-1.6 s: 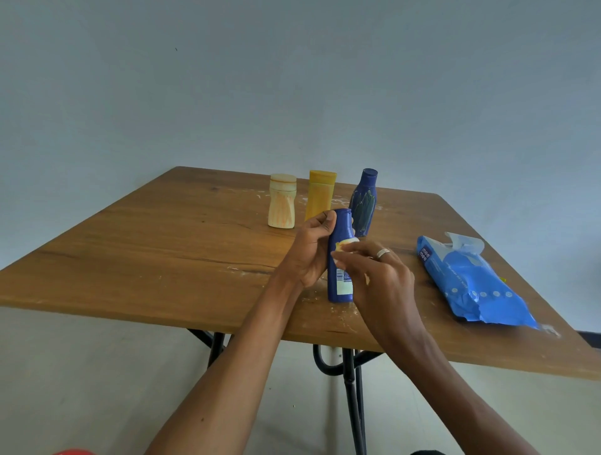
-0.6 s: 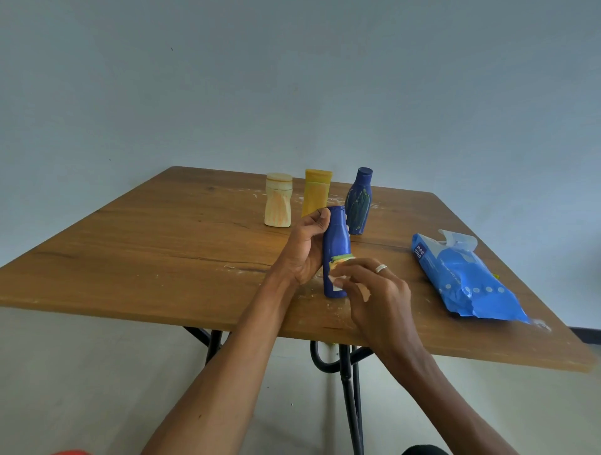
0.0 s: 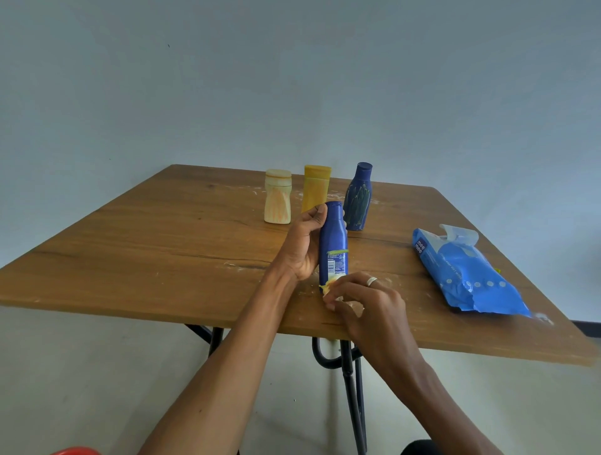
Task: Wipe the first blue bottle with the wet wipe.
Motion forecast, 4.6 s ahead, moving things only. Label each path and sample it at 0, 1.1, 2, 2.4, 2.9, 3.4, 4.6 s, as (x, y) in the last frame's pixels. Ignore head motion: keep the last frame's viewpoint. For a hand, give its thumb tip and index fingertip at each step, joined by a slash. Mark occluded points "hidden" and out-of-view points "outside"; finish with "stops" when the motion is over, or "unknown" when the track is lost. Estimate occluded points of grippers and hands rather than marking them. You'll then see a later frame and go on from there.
blue Nivea lotion bottle: (333, 247) (339, 252) (343, 253) (358, 243) (359, 238) (361, 243) (409, 176)
crumpled stained wet wipe: (330, 286) (338, 202) (359, 288) (370, 262) (372, 225) (369, 242) (383, 257)
left hand: (328, 209)/(342, 214) (341, 210)/(347, 210) (339, 210)/(355, 204) (368, 207)/(364, 194) (377, 194)/(350, 186) (382, 203)/(351, 193) (435, 155)/(414, 140)
right hand: (332, 304)/(329, 298) (347, 207)/(341, 195) (360, 287)/(357, 270) (369, 270)/(370, 250) (374, 227)/(378, 214) (364, 254)/(368, 240) (380, 260)/(382, 247)

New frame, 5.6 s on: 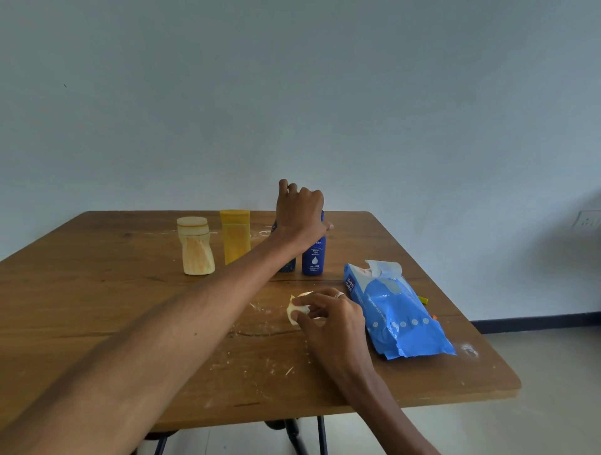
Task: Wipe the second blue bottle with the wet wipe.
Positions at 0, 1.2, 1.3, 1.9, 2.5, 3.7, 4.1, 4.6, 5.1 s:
plain blue bottle: (287, 265) (281, 242) (277, 243) (201, 292) (196, 307) (192, 315) (197, 314) (204, 310) (205, 307)
crumpled stained wet wipe: (296, 310) (290, 295) (291, 294) (240, 265) (214, 251) (220, 283) (224, 285) (231, 287) (235, 334)
left hand: (334, 219)/(311, 207) (282, 221)/(288, 205) (279, 224)/(283, 207) (213, 243)/(222, 238) (208, 259)/(221, 263) (198, 266)/(227, 261) (204, 269)/(226, 257) (209, 268)/(228, 258) (209, 264)/(228, 255)
right hand: (294, 313)/(293, 296) (289, 296)/(289, 279) (290, 296)/(291, 280) (240, 273)/(243, 255) (219, 248)/(209, 236) (225, 289)/(221, 279) (231, 288)/(227, 283) (231, 294)/(231, 285) (238, 332)/(236, 328)

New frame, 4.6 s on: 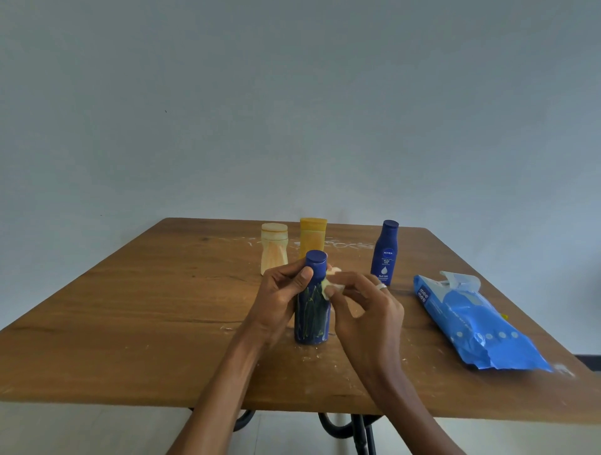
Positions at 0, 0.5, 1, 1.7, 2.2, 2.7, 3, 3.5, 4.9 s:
plain blue bottle: (313, 301) (312, 298) (306, 296) (302, 296) (308, 298) (298, 292) (301, 291) (306, 297) (305, 297)
crumpled stained wet wipe: (330, 283) (324, 330) (317, 296) (312, 309) (320, 298) (316, 332) (305, 319) (303, 303) (293, 289)
left hand: (309, 266)/(320, 259) (307, 263)/(319, 257) (297, 262)/(314, 257) (294, 260)/(309, 261) (304, 262)/(315, 260) (290, 257)/(301, 260) (292, 259)/(304, 260) (298, 261)/(311, 260) (294, 261)/(305, 257)
right hand: (329, 291)/(331, 282) (327, 328)/(325, 324) (318, 298)/(319, 288) (316, 305)/(316, 296) (323, 295)/(329, 281) (310, 333)/(315, 330) (308, 318)/(307, 306) (315, 309)/(316, 291) (295, 311)/(293, 281)

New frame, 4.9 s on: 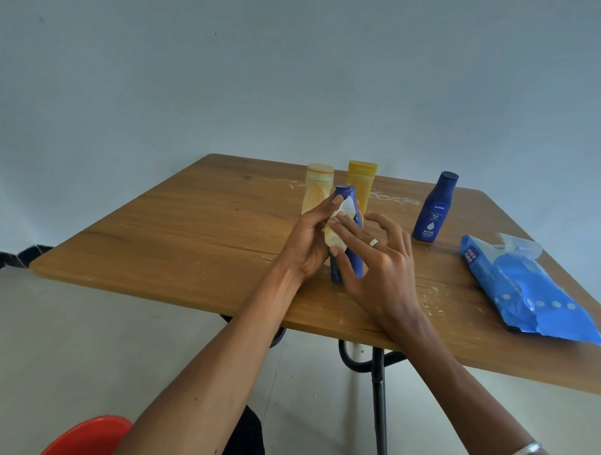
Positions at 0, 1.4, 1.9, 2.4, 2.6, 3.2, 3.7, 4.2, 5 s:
plain blue bottle: (347, 238) (343, 237) (346, 237) (343, 237) (343, 238) (349, 229) (350, 228) (339, 228) (336, 230)
crumpled stained wet wipe: (338, 228) (363, 266) (358, 241) (344, 213) (342, 216) (334, 269) (331, 257) (351, 276) (359, 266)
left hand: (341, 200)/(352, 200) (340, 202)/(348, 199) (349, 203)/(356, 200) (348, 200)/(354, 192) (343, 200)/(348, 191) (353, 206)/(361, 196) (350, 205)/(358, 196) (332, 193)/(346, 191) (341, 190)/(350, 189)
right hand: (337, 249)/(339, 220) (363, 270)/(360, 264) (361, 241)/(365, 227) (349, 215)/(353, 201) (343, 233)/(343, 205) (337, 284)/(325, 272) (338, 267)/(333, 256) (355, 278)/(356, 269) (366, 267)/(363, 259)

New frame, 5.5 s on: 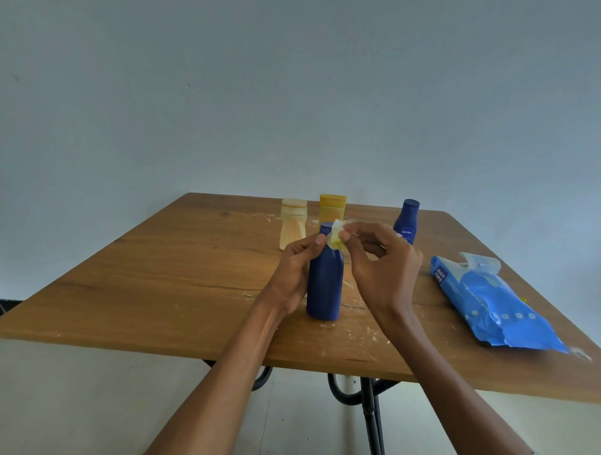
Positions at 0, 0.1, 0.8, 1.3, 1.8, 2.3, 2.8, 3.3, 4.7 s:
crumpled stained wet wipe: (337, 235) (336, 226) (340, 266) (319, 258) (330, 224) (342, 235) (340, 264) (344, 292) (315, 264)
left hand: (325, 238)/(342, 244) (325, 240)/(342, 243) (327, 236)/(342, 230) (323, 230)/(338, 228) (316, 235)/(332, 232) (318, 238)/(338, 236) stops
right hand: (346, 231)/(350, 226) (348, 221)/(351, 214) (341, 275)/(345, 258) (318, 269)/(326, 252) (332, 231)/(334, 218) (342, 239)/(344, 230) (346, 265)/(345, 258) (345, 294)/(347, 290) (317, 267)/(318, 255)

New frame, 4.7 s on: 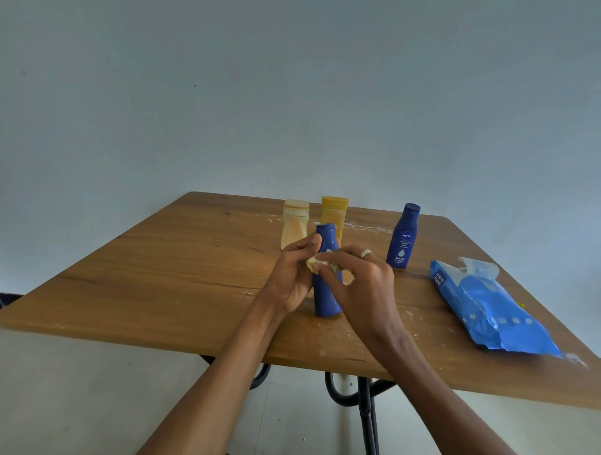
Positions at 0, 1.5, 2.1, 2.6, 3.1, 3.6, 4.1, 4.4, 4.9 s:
plain blue bottle: (326, 276) (326, 274) (327, 274) (326, 268) (326, 275) (316, 279) (305, 276) (304, 274) (323, 282)
crumpled stained wet wipe: (316, 265) (340, 284) (344, 302) (314, 312) (322, 243) (324, 253) (313, 320) (317, 305) (324, 236)
left hand: (320, 241)/(336, 239) (316, 239)/(333, 234) (319, 240)/(333, 234) (315, 238)/(329, 235) (318, 240)/(336, 240) (316, 227)/(335, 228) (307, 230)/(325, 233) (303, 229)/(324, 232) (313, 235)/(332, 234)
right hand: (319, 268)/(320, 256) (345, 284)/(340, 281) (347, 302)/(344, 303) (314, 324)/(307, 312) (330, 243)/(331, 235) (327, 247)/(326, 241) (315, 320)/(314, 313) (319, 306)/(318, 300) (330, 231)/(331, 226)

